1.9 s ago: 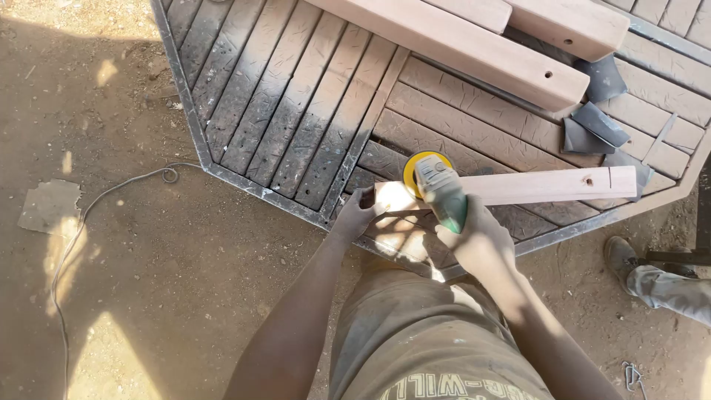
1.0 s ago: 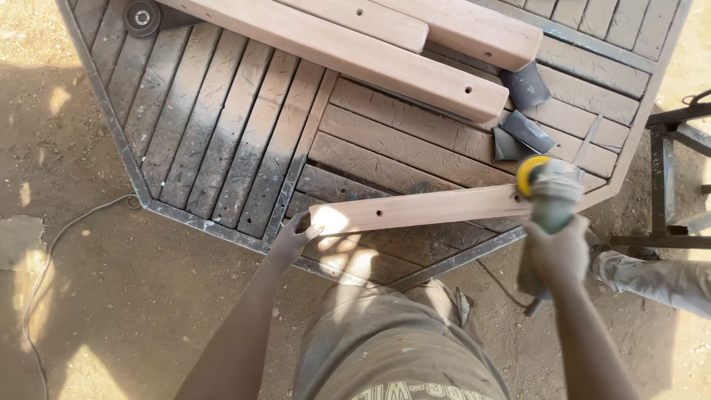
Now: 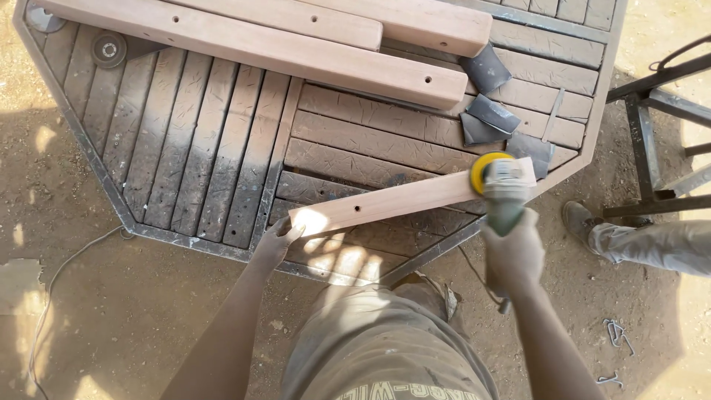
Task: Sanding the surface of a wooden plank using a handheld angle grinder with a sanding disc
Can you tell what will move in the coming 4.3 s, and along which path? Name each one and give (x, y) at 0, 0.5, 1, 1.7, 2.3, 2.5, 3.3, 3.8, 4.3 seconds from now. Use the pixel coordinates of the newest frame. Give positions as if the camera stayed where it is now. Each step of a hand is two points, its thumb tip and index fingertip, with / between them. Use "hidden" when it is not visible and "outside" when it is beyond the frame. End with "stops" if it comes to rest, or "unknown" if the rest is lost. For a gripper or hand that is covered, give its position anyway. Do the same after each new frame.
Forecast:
short wooden plank with drilled holes and a slot: (411, 198) (410, 199) (410, 197) (401, 203) (407, 199) (407, 200) (413, 199) (418, 227) (374, 229)
green angle grinder with yellow sanding disc: (504, 207) (425, 226) (430, 234) (426, 241) (360, 246) (454, 221) (545, 266) (536, 291) (485, 278)
left hand: (305, 231)/(300, 216) (297, 225)/(296, 219) (279, 214)/(289, 217) (255, 204)/(288, 216) (286, 219)/(291, 220) (299, 228)/(294, 219) (377, 217)/(376, 194) (369, 229)/(377, 213) (302, 245)/(290, 211)
right hand: (480, 229)/(514, 220) (416, 258)/(440, 224) (409, 261)/(442, 237) (406, 268)/(437, 251) (350, 281)/(373, 242) (437, 252)/(468, 229) (527, 268)/(541, 272) (515, 291)/(531, 293) (464, 294)/(488, 285)

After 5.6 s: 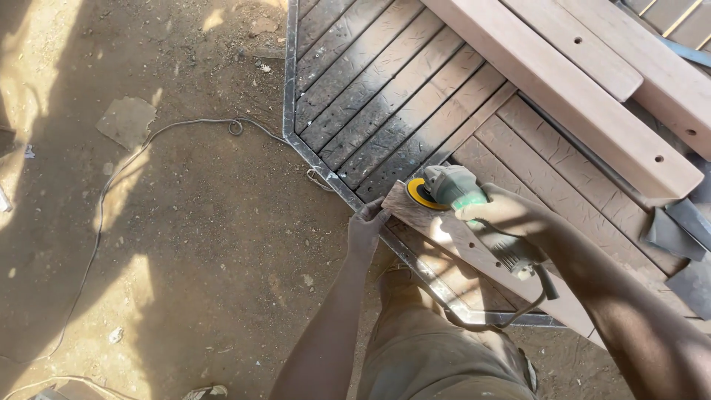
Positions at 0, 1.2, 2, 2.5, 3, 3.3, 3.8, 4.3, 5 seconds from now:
short wooden plank with drilled holes and a slot: (489, 261) (486, 257) (492, 264) (488, 262) (515, 269) (527, 288) (524, 272) (509, 259) (514, 269)
green angle grinder with yellow sanding disc: (467, 200) outside (457, 187) (608, 291) outside outside outside (510, 202) (562, 259)
left hand: (392, 210)/(385, 198) (387, 205)/(381, 200) (375, 201)/(382, 200) (372, 202)/(377, 200) (512, 284)/(545, 260) (547, 315)/(565, 290) (434, 213)/(427, 182) (403, 198)/(408, 190) (418, 197)/(408, 195)
right hand: (456, 219)/(466, 222) outside (439, 197)/(451, 189) (597, 308)/(598, 301) outside outside outside (486, 227)/(497, 216) (536, 280)/(553, 260)

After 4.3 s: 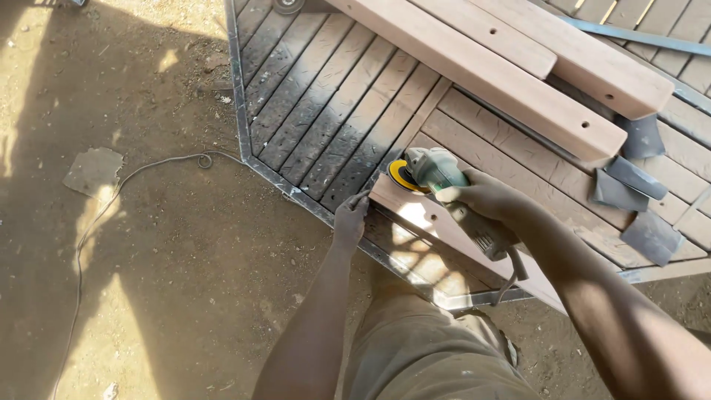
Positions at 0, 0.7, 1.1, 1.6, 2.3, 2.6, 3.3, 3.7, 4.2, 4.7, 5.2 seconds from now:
short wooden plank with drilled holes and a slot: (472, 239) (479, 248) (469, 243) (471, 245) (470, 243) (473, 245) (492, 253) (503, 268) (478, 247) (484, 250) (476, 247)
green angle grinder with yellow sanding disc: (450, 183) (508, 228) (672, 330) (707, 342) (439, 175) (514, 217) outside outside (666, 329) (457, 191) (461, 201)
left hand: (366, 199)/(370, 190) (379, 195)/(370, 195) (378, 191)/(364, 193) (369, 190)/(366, 194) (356, 189)/(367, 192) (371, 194)/(366, 194) (496, 276)/(509, 228) (524, 280)/(528, 257) (399, 212)/(380, 188) (339, 201)/(358, 206) (364, 209)/(360, 207)
right hand: (430, 209)/(444, 198) (486, 250)/(504, 231) (659, 348)/(669, 341) (682, 352)/(699, 351) (422, 194)/(433, 186) (495, 239)/(510, 223) outside outside (655, 340)/(650, 334) (447, 213)/(457, 191) (449, 224)/(464, 201)

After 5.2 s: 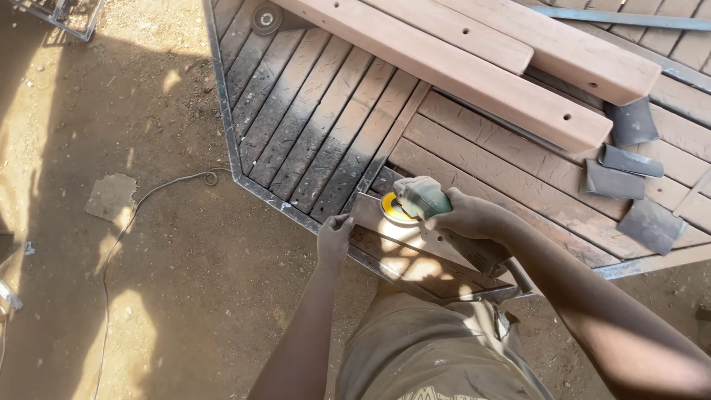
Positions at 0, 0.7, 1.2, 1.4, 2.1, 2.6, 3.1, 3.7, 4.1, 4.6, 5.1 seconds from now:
short wooden plank with drilled holes and a slot: (467, 247) (457, 245) (457, 246) (466, 250) (464, 251) (475, 253) (492, 271) (483, 259) (474, 252) (471, 254) (461, 248)
green angle grinder with yellow sanding disc: (437, 206) outside (622, 283) (487, 220) (487, 225) outside outside (672, 384) (569, 312) (443, 211) (406, 191)
left hand: (353, 217)/(349, 215) (354, 216)/(345, 216) (343, 216)/(343, 215) (337, 211)/(343, 215) (343, 216)/(345, 216) (401, 224)/(381, 205) (515, 298)/(530, 266) (441, 240)/(417, 198) (356, 213)/(349, 199) (335, 194)/(354, 200) (351, 200)/(355, 201)
right hand: (424, 230)/(442, 205) (708, 360)/outside (598, 305)/(617, 288) (473, 243)/(493, 215) (472, 249)/(492, 220) outside outside (653, 399)/(653, 389) (541, 334)/(560, 316) (422, 240)/(441, 227) (390, 220)/(410, 205)

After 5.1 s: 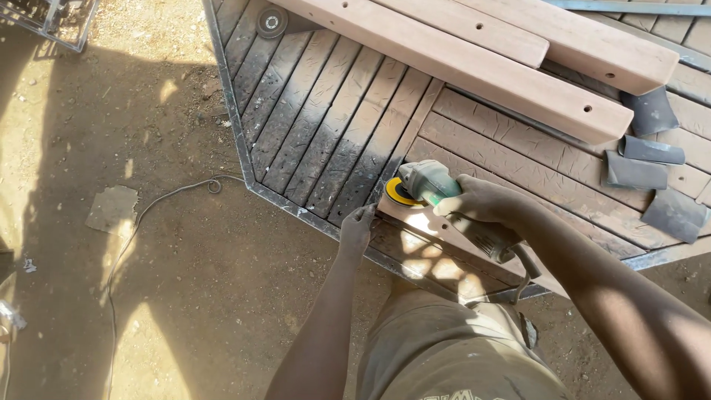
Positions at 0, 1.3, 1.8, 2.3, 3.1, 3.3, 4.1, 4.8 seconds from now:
short wooden plank with drilled holes and a slot: (489, 247) (490, 249) (491, 244) (491, 246) (511, 268) (512, 260) (501, 256) (509, 253)
green angle grinder with yellow sanding disc: (442, 192) outside (453, 184) (593, 255) outside outside (639, 369) outside
left hand: (373, 204)/(376, 204) (374, 206)/(373, 205) (358, 195)/(383, 202) (378, 213)/(376, 208) (542, 289)/(547, 263) (526, 268)/(536, 250) (447, 239)/(440, 208) (490, 253)/(520, 242)
right hand: (430, 222)/(445, 206) (699, 337)/outside (438, 212)/(448, 202) (577, 284)/(591, 264) outside outside (613, 392)/(653, 382) outside

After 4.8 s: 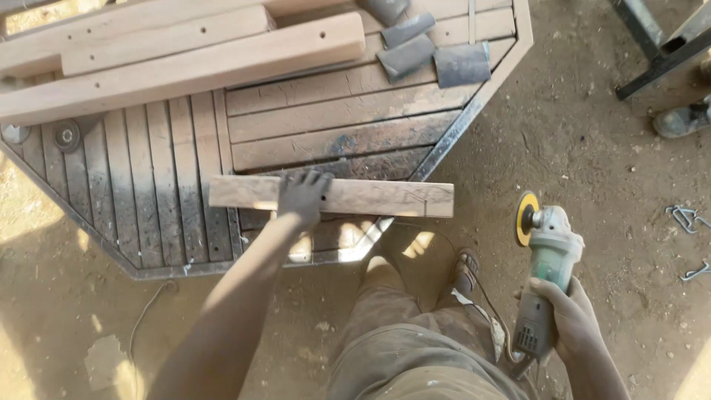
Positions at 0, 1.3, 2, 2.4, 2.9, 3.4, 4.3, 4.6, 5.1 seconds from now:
short wooden plank with drilled holes and a slot: (331, 197) (372, 200) (372, 197) (374, 198) (374, 198) (373, 200) (363, 209) (364, 209) (372, 208)
green angle grinder with yellow sanding disc: (549, 271) (471, 252) (480, 254) (477, 247) (466, 264) (473, 265) (477, 269) (480, 271) (482, 253)
left hand: (312, 208)/(337, 181) (422, 170)/(415, 186) stops
right hand: (530, 288)/(539, 278) (462, 258)/(464, 250) (470, 263)/(469, 250) (470, 253)/(468, 249) (457, 270)/(459, 262) (463, 272)/(465, 261) (466, 280)/(464, 269) (471, 280)/(469, 261) (476, 269)/(469, 249)

